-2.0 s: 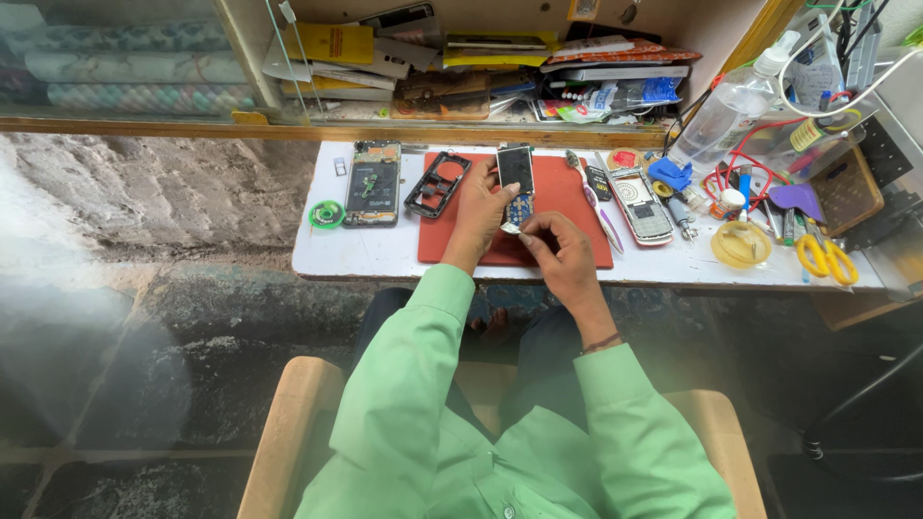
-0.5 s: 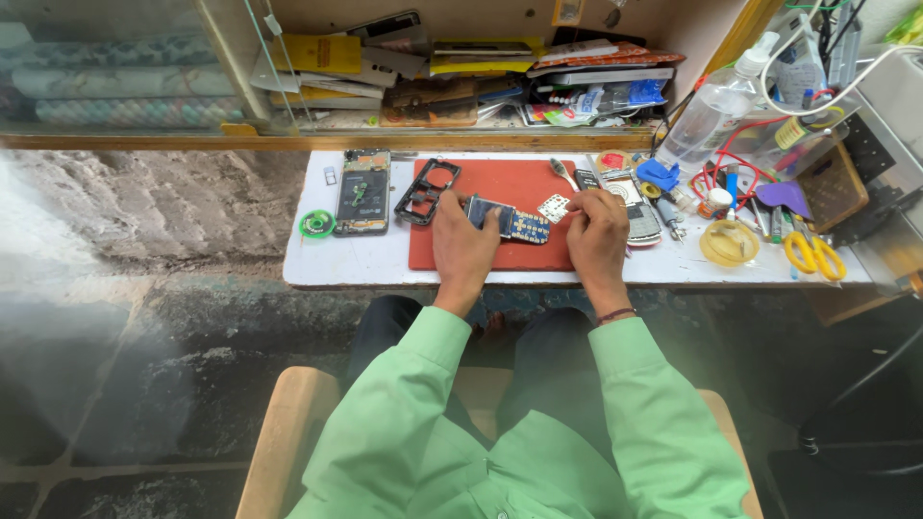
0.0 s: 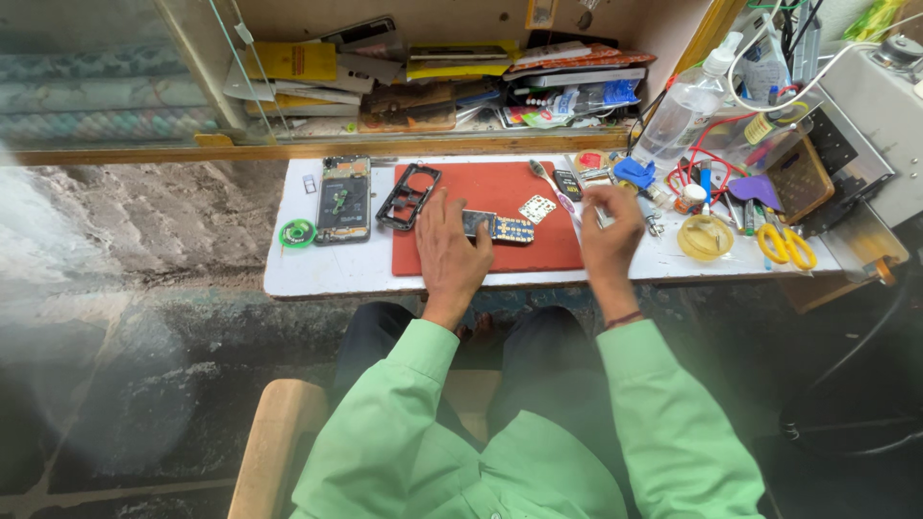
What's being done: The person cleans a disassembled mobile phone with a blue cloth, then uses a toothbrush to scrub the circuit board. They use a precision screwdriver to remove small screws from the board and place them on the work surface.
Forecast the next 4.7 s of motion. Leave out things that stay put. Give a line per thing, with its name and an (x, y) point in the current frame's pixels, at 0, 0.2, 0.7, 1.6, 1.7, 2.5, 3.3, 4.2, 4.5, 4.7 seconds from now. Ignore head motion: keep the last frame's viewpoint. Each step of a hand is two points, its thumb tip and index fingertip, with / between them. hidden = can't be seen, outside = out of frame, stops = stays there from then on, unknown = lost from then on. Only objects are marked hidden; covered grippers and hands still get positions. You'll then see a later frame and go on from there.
phone circuit board with screen: (496, 228) (497, 228) (502, 225) (494, 228) (494, 228) (491, 218) (479, 217) stops
white and purple toothbrush: (562, 200) (562, 200) (559, 185) (795, 7) (784, 8) (719, 13) (558, 310) (496, 232) (513, 221) (505, 227)
left hand: (485, 226)/(462, 203) (489, 231)/(465, 200) (493, 241)/(476, 209) (486, 246)/(470, 203) (486, 245)/(471, 203) (480, 236)/(473, 203) (478, 236)/(473, 214) stops
right hand: (596, 199)/(595, 192) (660, 142)/(666, 138) (532, 170)/(541, 160) (787, 9)/outside (770, 13)/(767, 2) (730, 46)/(731, 50) (567, 354)/(566, 337) (536, 292)/(523, 251) stops

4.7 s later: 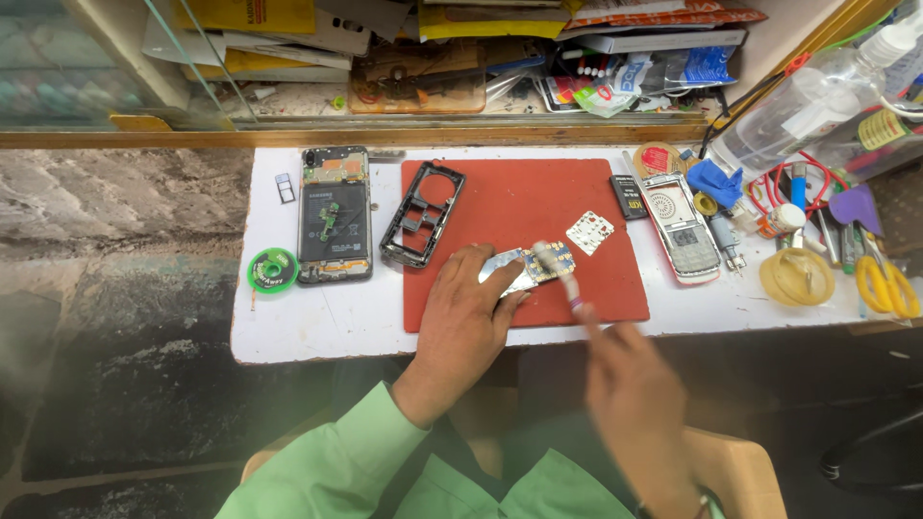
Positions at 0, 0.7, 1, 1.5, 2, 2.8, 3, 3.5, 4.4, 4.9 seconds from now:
white and purple toothbrush: (577, 306) (571, 304) (583, 335) (585, 327) (604, 302) (586, 298) (585, 298) (604, 314) (567, 318) (563, 315)
right hand: (591, 366)/(582, 310) (590, 365)/(577, 316) (599, 388)/(585, 338) (604, 381)/(592, 331) (605, 365)/(596, 313) (591, 357)/(579, 305) (597, 358)/(584, 305) (615, 381)/(603, 329) (598, 365)/(584, 309) (593, 356)/(581, 306)

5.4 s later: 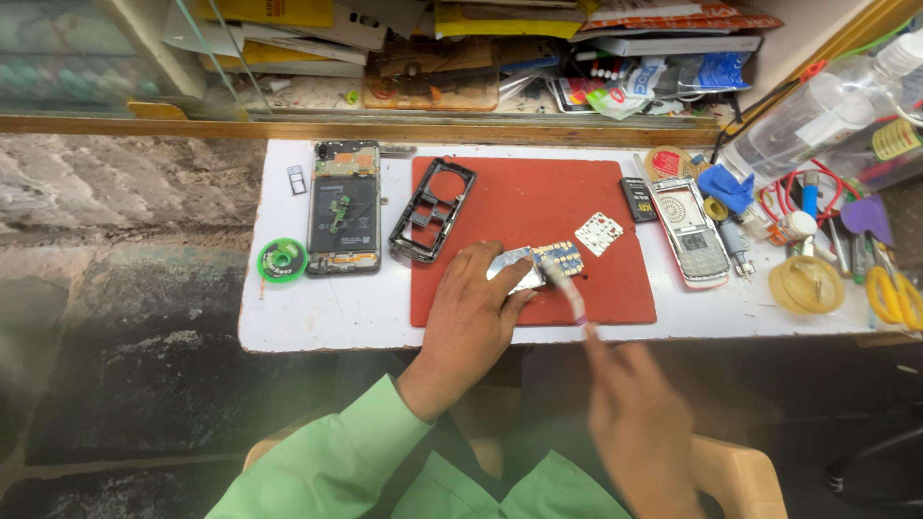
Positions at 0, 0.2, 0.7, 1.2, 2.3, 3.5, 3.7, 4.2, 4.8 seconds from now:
white and purple toothbrush: (586, 323) (585, 331) (592, 334) (575, 317) (597, 308) (606, 306) (615, 327) (609, 315) (588, 320)
right hand: (607, 374)/(598, 320) (616, 382)/(607, 328) (616, 383)/(607, 332) (605, 365)/(592, 311) (605, 365)/(593, 316) (621, 361)/(613, 312) (632, 381)/(621, 329) (618, 368)/(606, 319) (607, 369)/(593, 318)

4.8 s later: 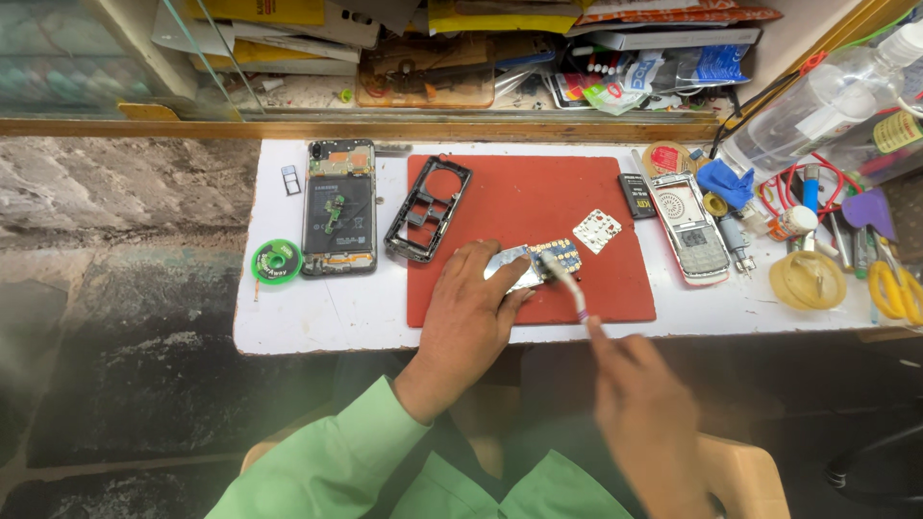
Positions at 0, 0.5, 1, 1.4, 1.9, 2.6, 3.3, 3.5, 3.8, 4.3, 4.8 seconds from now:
phone circuit board with screen: (531, 264) (519, 253) (505, 252) stops
white and purple toothbrush: (584, 316) (682, 310) (652, 275) (646, 257) (623, 274) (652, 241) (633, 286) (653, 270) (655, 271) (647, 294) (660, 270)
left hand: (528, 293)/(523, 260) (519, 279)/(517, 246) (614, 295)/(596, 247) (611, 291)/(597, 244) (605, 289)/(593, 246) (603, 288)/(590, 247) (603, 288)/(580, 243) stops
right hand: (604, 364)/(589, 313) (690, 355)/(693, 316) (668, 308)/(657, 273) (666, 300)/(643, 263) (663, 297)/(636, 264) (674, 288)/(650, 255) (669, 313)/(644, 273) (673, 316)/(650, 276) (675, 312)/(654, 274) (675, 335)/(656, 294) (682, 318)/(663, 280)

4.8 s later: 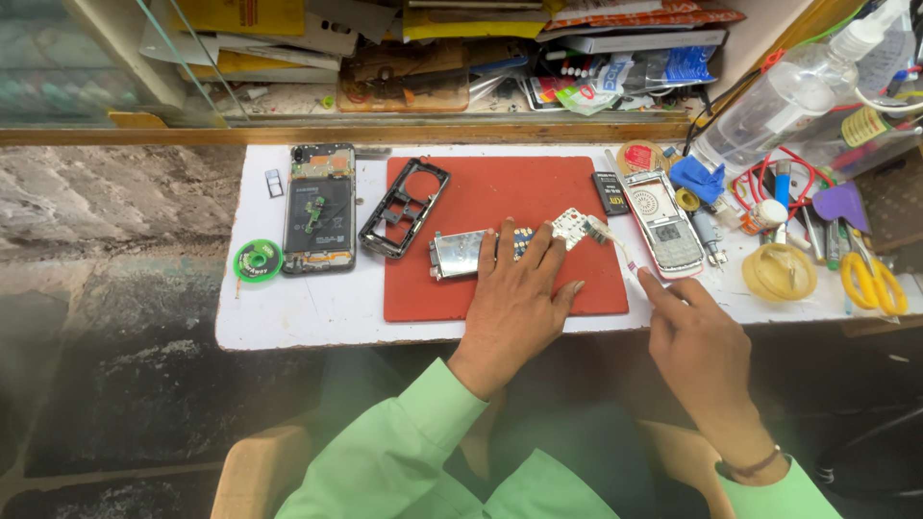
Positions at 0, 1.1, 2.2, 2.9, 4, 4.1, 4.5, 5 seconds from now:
white keypad membrane: (570, 228) (571, 247) (571, 253) (569, 259) (564, 260) (564, 260) (566, 260) (573, 261)
white and purple toothbrush: (632, 267) (773, 205) (746, 226) stops
grey precision screwdriver: (707, 232) (707, 232) (765, 225) (773, 259) (708, 298) (714, 302) (671, 305) (664, 297)
left hand: (578, 286)/(558, 239) (570, 279)/(558, 258) (559, 271)/(554, 261) (555, 273)/(552, 255) (544, 310)/(540, 298) (545, 315)/(539, 298) (552, 321)/(555, 283) (566, 333)/(561, 284)
right hand: (656, 314)/(637, 277) (767, 217)/(778, 207) (767, 219)/(758, 204) (820, 259)/(792, 268) (710, 296)/(695, 283) (696, 298)/(687, 286) (631, 296)/(638, 279) (621, 290)/(627, 276)

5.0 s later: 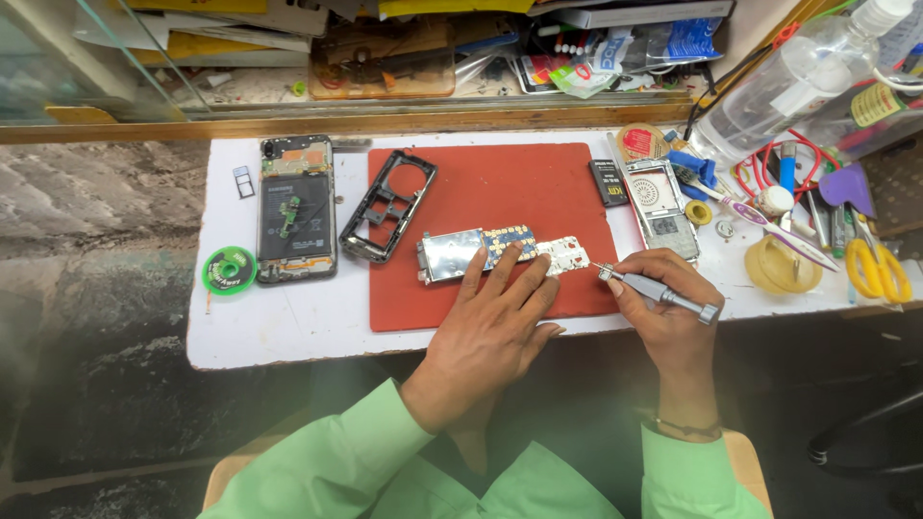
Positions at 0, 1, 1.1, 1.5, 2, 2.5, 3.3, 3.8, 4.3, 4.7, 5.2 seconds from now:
white keypad membrane: (562, 255) (565, 256) (564, 256) (564, 256) (565, 257) (562, 255) (563, 256) (561, 257) (567, 262) (574, 262) (588, 267)
grey precision screwdriver: (659, 293) (655, 290) (656, 291) (657, 289) (652, 269) (648, 270) (644, 263) (662, 262) (647, 257) (637, 260) (652, 262)
left hand: (555, 330)/(550, 279) (555, 329)/(552, 271) (555, 329)/(551, 271) (556, 330)/(551, 272) (555, 330)/(549, 272) (555, 331)/(549, 273) (555, 330)/(549, 273) (555, 331)/(549, 273) (556, 326)/(556, 273) (587, 282)/(588, 231) (596, 257)/(602, 249)
right hand: (613, 283)/(620, 269) (610, 282)/(614, 267) (610, 282)/(614, 266) (609, 281)/(614, 267) (607, 266)/(614, 249) (604, 266)/(609, 250) (601, 256)/(606, 239) (619, 258)/(626, 237) (607, 260)/(616, 239) (605, 266)/(611, 241) (623, 264)/(625, 241)

